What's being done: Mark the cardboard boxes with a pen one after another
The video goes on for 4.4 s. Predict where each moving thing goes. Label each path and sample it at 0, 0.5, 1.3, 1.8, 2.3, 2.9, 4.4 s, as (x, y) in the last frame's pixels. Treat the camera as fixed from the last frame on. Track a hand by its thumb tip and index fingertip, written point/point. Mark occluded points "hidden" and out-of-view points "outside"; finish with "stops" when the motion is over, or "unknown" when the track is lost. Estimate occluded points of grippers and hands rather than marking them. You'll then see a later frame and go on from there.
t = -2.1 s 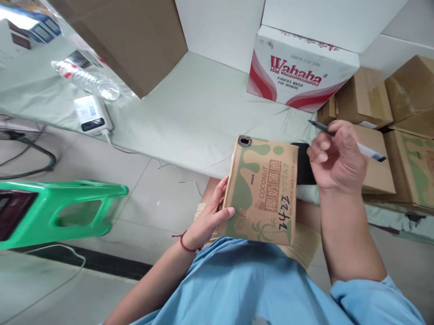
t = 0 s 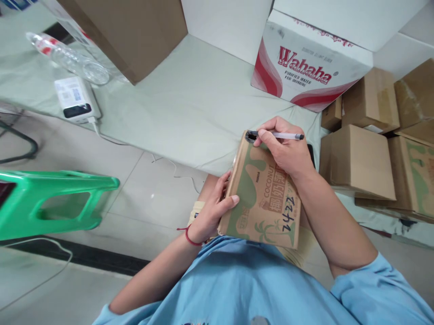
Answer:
green-printed coconut box marked 2422: (261, 190) (261, 191) (263, 190) (262, 190) (261, 190) (260, 199) (247, 222)
pen with black grip: (277, 135) (281, 137) (292, 135) (291, 137) (279, 135) (359, 143) (281, 160)
black smartphone: (311, 154) (311, 154) (311, 154) (311, 154) (311, 154) (311, 154) (302, 173)
left hand: (236, 195)/(235, 172) (236, 195)/(234, 171) (236, 195)/(235, 172) (236, 195)/(235, 172) (235, 194)/(235, 172) (229, 205)/(230, 177) (210, 228)/(211, 192)
right hand: (258, 130)/(259, 137) (259, 135)/(261, 141) (274, 130)/(275, 137) (271, 134)/(274, 140) (263, 129)/(263, 135) (344, 124)/(332, 125) (290, 180)/(307, 174)

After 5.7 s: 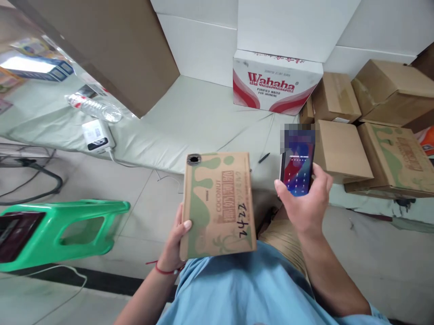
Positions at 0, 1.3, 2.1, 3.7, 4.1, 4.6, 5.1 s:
green-printed coconut box marked 2422: (218, 205) hidden (175, 87) stops
black smartphone: (297, 162) (282, 173) (283, 172) (296, 167) stops
plain cardboard box: (341, 152) (341, 152) (341, 152) (341, 151) (323, 121) (218, 157) (220, 160)
right hand: (274, 182)/(306, 164) (277, 185)/(292, 171) (276, 183)/(294, 172) unknown

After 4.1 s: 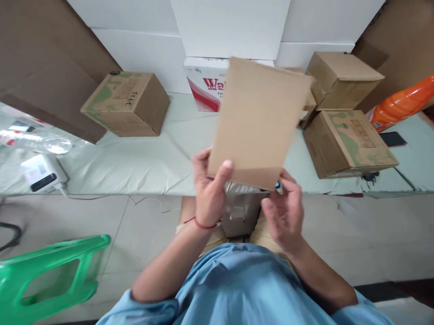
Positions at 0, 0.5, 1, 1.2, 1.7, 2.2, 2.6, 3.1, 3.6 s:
pen with black grip: (237, 165) (237, 165) (237, 165) (237, 165) (240, 164) (249, 166) (257, 164) (267, 164) (236, 168)
black smartphone: (262, 167) (262, 167) (269, 167) (284, 166) (297, 165) stops
plain cardboard box: (258, 125) (182, 173) (187, 175) (198, 177) (205, 186) (199, 200) (195, 204) (227, 190) (230, 186)
left hand: (228, 162)/(217, 152) (161, 197)/(156, 192) (168, 198)/(175, 195) (178, 202)/(183, 197) (198, 219)/(165, 197) (185, 239)/(149, 207) (185, 244)/(149, 214) (194, 224)/(212, 222) (198, 221)/(178, 197)
right hand: (265, 200)/(275, 177) (233, 187)/(240, 171) (266, 178)/(284, 163) (280, 176)/(299, 163) (243, 168)/(250, 171) (258, 169)/(260, 169) (261, 167)/(266, 163) (271, 166)/(273, 165) (261, 178)/(259, 169)

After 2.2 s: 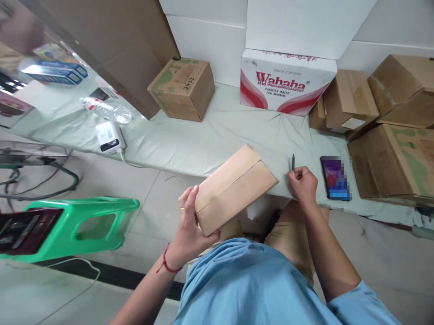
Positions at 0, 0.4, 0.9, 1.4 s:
pen with black grip: (293, 168) (302, 168) (318, 171) (310, 171)
plain cardboard box: (234, 190) (227, 193) (262, 186) (263, 182)
left hand: (217, 223)/(196, 185) (213, 227)/(189, 191) (226, 211)/(248, 213) (229, 209)/(214, 183)
right hand: (292, 173)/(293, 173) (297, 171)/(301, 168) (310, 172)/(311, 172) (308, 182)/(301, 173)

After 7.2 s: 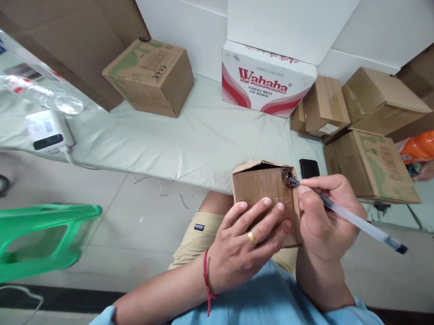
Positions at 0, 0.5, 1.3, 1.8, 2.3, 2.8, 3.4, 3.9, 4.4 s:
pen with black grip: (347, 215) (355, 221) (327, 218) (322, 217) (327, 219) (341, 236) (338, 197) hidden hidden
black smartphone: (310, 170) (310, 170) (310, 170) (310, 170) (310, 170) (310, 170) (310, 170) (311, 175) (309, 182)
plain cardboard box: (267, 202) (268, 203) (268, 202) (265, 202) (265, 204) (267, 205) (257, 194) (277, 182) (286, 166)
left hand: (273, 240)/(290, 226) (274, 239)/(290, 226) (275, 238)/(289, 229) (274, 237)/(291, 229) (275, 239)/(293, 229) (277, 242)/(295, 232) (266, 228)/(282, 215) (272, 216)/(288, 209) (282, 207)/(293, 192)
right hand: (302, 184)/(299, 186) (307, 193)/(303, 196) (296, 188)/(294, 183) (292, 188)/(288, 184) (301, 191)/(299, 186) (306, 197)/(303, 196) (314, 178)/(314, 173) (300, 181)/(320, 174) (297, 189)/(317, 186)

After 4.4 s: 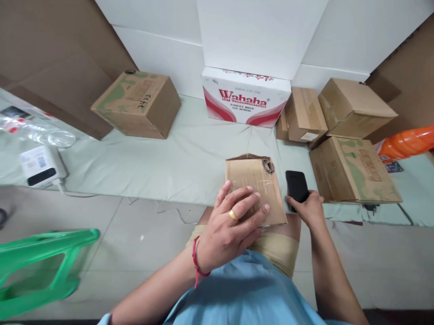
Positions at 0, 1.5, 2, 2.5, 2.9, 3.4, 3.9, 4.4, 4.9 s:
black smartphone: (297, 189) (310, 184) (300, 189) (300, 190) (299, 190) (302, 192) stops
plain cardboard box: (255, 190) (227, 182) (200, 184) (171, 176) (147, 169) (136, 155) stops
narrow taped cardboard box with white label: (305, 114) (305, 114) (305, 114) (305, 114) (305, 114) (305, 114) (303, 117) (272, 174) (254, 183)
left hand: (261, 224)/(268, 210) (211, 212)/(208, 193) (174, 194)/(165, 191) unknown
right hand: (287, 197)/(307, 191) (294, 196)/(319, 185) (290, 198)/(309, 191) (290, 199)/(308, 191) (290, 199)/(309, 191) (296, 170)/(307, 165) (315, 133)/(306, 134) (294, 206)/(291, 196) (272, 216)/(256, 219)

